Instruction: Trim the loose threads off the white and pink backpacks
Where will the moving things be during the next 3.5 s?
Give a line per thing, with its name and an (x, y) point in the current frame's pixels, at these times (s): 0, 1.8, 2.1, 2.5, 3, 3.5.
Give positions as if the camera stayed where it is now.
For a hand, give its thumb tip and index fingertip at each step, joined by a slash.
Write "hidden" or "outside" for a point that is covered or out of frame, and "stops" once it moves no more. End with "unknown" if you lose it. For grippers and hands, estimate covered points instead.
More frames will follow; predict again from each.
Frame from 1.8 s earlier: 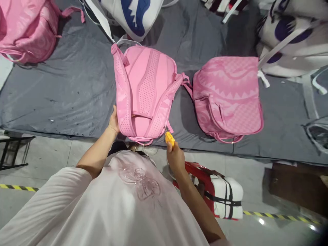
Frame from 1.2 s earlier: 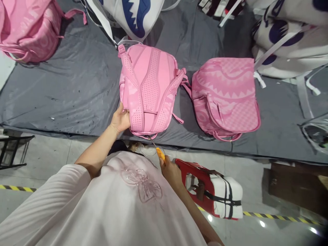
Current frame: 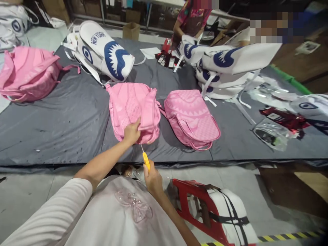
pink patterned backpack: (134, 113) (127, 122) (124, 118) (119, 111) (123, 114) (125, 114)
orange air blow gun: (146, 161) hidden hidden (154, 126) (156, 145) (150, 145)
left hand: (136, 129)/(138, 117) (140, 123)/(136, 126) (130, 116)/(127, 121) (124, 107)/(120, 115) (124, 105)/(121, 112) (123, 104)/(119, 111)

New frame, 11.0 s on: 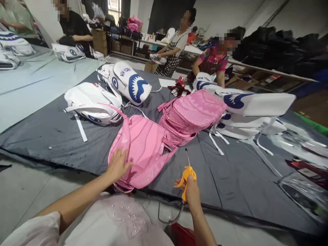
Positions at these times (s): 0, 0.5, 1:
pink patterned backpack: (139, 152) (136, 147) (138, 145)
orange air blow gun: (188, 178) (156, 134) (142, 154)
left hand: (132, 165)/(129, 151) (117, 155)/(118, 155) (114, 147)/(120, 151)
right hand: (187, 173)/(181, 174) (152, 132)/(153, 136) (140, 144)/(143, 146)

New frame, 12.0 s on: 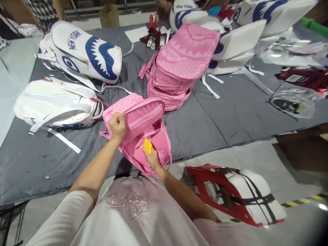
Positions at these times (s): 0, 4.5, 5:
pink patterned backpack: (139, 133) (194, 37) (194, 37)
left hand: (124, 112)/(122, 122) (149, 67)/(142, 60) (95, 98)/(85, 97)

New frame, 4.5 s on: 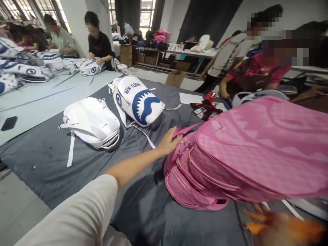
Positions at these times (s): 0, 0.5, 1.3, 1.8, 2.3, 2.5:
white backpack: (92, 122) (77, 121) (70, 201) (75, 192) (54, 179) (63, 170)
orange air blow gun: hidden hidden outside (119, 218) (117, 197) (116, 198)
left hand: (177, 138)/(173, 126) (114, 129)/(109, 124) (78, 213)/(78, 191) (78, 188)/(75, 172) (64, 186)/(71, 172) (70, 184)/(75, 171)

